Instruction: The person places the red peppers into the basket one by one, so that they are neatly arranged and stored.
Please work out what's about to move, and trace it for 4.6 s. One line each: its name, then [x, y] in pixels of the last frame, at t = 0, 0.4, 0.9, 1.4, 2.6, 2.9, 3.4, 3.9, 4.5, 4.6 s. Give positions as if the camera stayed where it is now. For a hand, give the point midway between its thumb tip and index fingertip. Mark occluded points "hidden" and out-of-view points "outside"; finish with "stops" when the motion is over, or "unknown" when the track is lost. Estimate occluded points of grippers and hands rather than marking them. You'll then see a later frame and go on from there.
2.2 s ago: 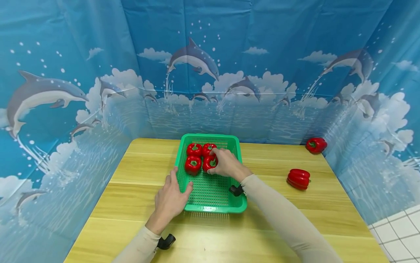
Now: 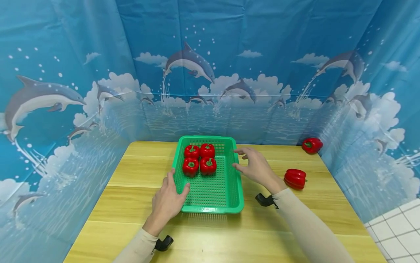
red bell pepper: [295, 178] [295, 178] [295, 178] [295, 178] [295, 178] [294, 177] [293, 177] [288, 175] [279, 172] [277, 171]
right hand: [240, 158] [253, 161] [274, 163] [294, 169] [301, 176] [301, 177] [300, 177] [295, 175] [287, 171] [286, 171]

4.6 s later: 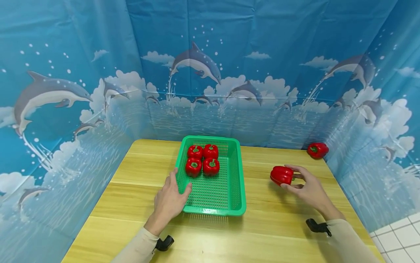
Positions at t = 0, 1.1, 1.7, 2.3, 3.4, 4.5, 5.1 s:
red bell pepper: [282, 175] [265, 172] [254, 173] [243, 174] [227, 172] [201, 174] [195, 178]
right hand: [290, 175] [272, 171] [261, 172] [252, 173] [233, 171] [205, 174] [199, 177]

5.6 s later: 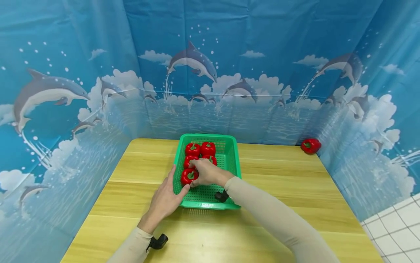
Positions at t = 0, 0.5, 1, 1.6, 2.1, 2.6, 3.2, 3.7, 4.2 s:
red bell pepper: [311, 146] [311, 146] [311, 146] [311, 146] [311, 146] [307, 146] [303, 154] [300, 159] [296, 157]
right hand: [196, 176] [200, 174] [219, 156] [273, 144] [309, 146] [311, 144] [306, 153] [303, 157] [299, 155]

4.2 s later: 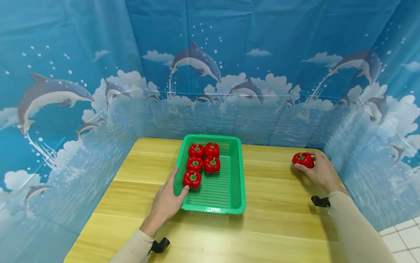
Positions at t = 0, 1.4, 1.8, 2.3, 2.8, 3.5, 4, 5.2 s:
red bell pepper: [303, 161] [262, 156] [253, 155] [240, 156] [229, 157] [216, 164] [212, 170] [210, 176]
right hand: [307, 158] [267, 153] [257, 152] [245, 153] [234, 156] [221, 161] [216, 169] [214, 175]

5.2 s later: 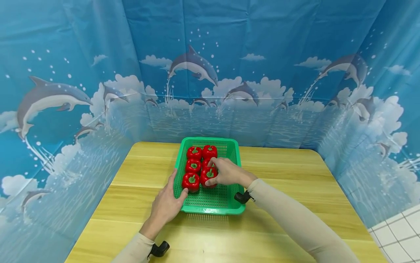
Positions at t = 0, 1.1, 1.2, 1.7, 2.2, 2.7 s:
right hand: [213, 176] [215, 179] [215, 179] [216, 177] [219, 174] [225, 171]

